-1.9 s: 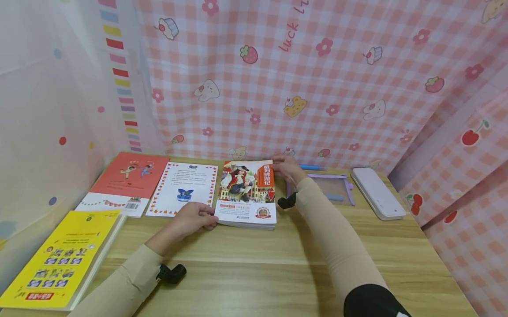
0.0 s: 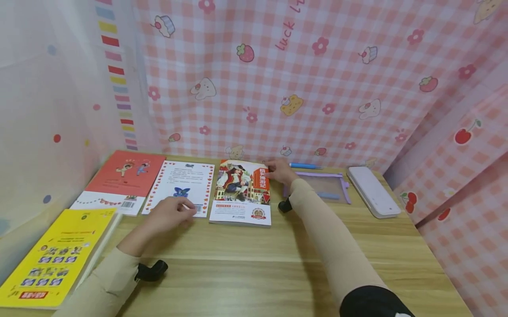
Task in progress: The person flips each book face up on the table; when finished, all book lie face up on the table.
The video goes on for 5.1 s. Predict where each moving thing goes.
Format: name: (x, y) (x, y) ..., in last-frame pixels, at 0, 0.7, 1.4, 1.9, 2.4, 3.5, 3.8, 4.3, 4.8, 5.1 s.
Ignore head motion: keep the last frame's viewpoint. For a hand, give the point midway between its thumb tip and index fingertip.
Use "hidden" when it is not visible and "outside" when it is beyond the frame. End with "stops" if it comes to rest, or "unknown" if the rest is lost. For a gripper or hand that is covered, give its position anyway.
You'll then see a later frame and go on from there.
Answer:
left hand: (198, 209) (157, 213) (157, 211) (158, 214) (157, 211) (153, 202) (152, 201) (150, 197) (148, 191) (146, 187)

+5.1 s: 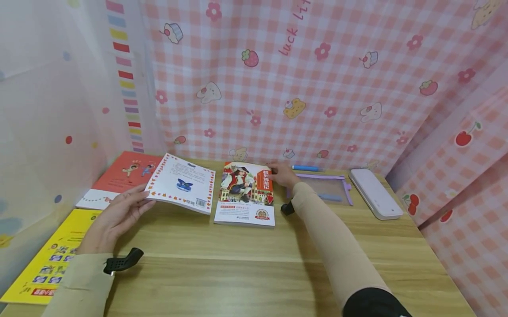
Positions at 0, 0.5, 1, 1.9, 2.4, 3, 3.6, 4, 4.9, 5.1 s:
white book with blue butterfly and red leaf border: (183, 181) (182, 180) (183, 180) (181, 178) (182, 177) (184, 177) (184, 177) (186, 176) (192, 174) (193, 175)
right hand: (265, 170) (265, 169) (264, 170) (252, 165) (235, 167) (223, 172) (221, 168) (222, 165) (226, 156) (227, 155)

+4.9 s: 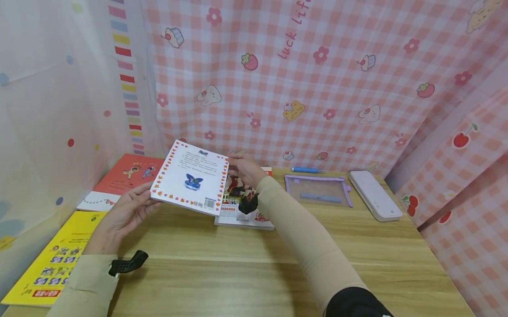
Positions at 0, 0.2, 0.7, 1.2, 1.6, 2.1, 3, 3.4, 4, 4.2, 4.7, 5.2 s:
left hand: (159, 185) (161, 186) (162, 187) (162, 186) (161, 184) (157, 182) (157, 176) stops

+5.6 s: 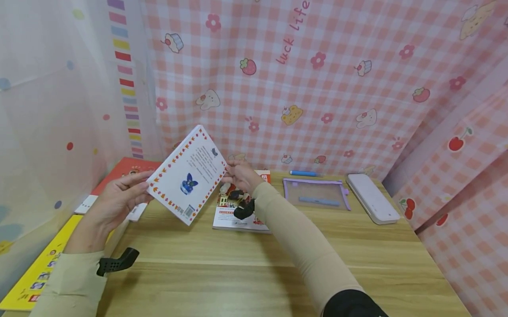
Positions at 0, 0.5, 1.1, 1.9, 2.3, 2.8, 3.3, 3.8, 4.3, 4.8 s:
white book with blue butterfly and red leaf border: (190, 174) (189, 173) (189, 174) (186, 183) (187, 183) (187, 188) (188, 188) (187, 190) (186, 185) (184, 180)
left hand: (157, 178) (158, 176) (157, 173) (153, 172) (153, 171) (154, 172) (155, 171) (156, 173) (155, 173) (163, 192)
right hand: (224, 163) (226, 163) (222, 166) (218, 167) (217, 165) (214, 158) (214, 150) (213, 147) (215, 146) (217, 143)

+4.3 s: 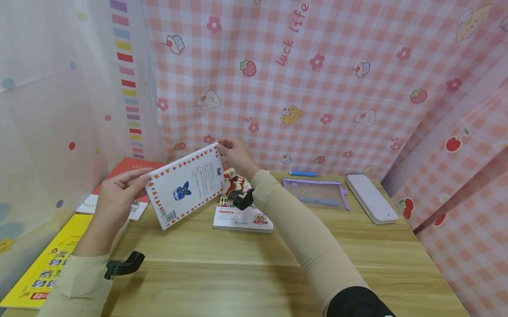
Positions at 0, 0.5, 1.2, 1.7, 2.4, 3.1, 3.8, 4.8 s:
white book with blue butterfly and red leaf border: (187, 185) (185, 179) (183, 175) (183, 173) (185, 171) (186, 169) (188, 176) (185, 176)
left hand: (156, 172) (164, 191) (165, 205) (163, 203) (159, 201) (159, 200) (155, 198) (153, 197)
right hand: (215, 146) (218, 143) (219, 140) (219, 138) (222, 138) (223, 138) (223, 139) (223, 144)

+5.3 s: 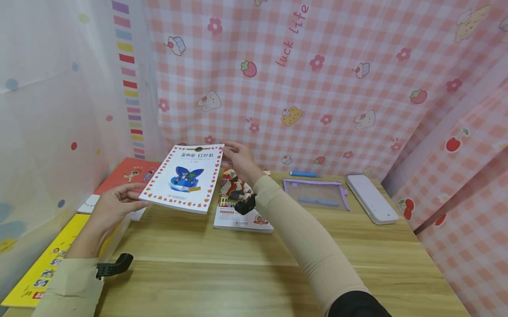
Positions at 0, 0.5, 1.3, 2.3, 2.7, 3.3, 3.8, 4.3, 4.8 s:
white book with blue butterfly and red leaf border: (185, 177) (186, 177) (186, 178) (186, 182) (186, 185) (187, 188) (187, 192) stops
left hand: (150, 191) (152, 193) (152, 194) (152, 196) (153, 197) (155, 200) (156, 204) stops
right hand: (223, 146) (223, 148) (224, 148) (223, 154) (222, 155) (222, 160) (222, 164) stops

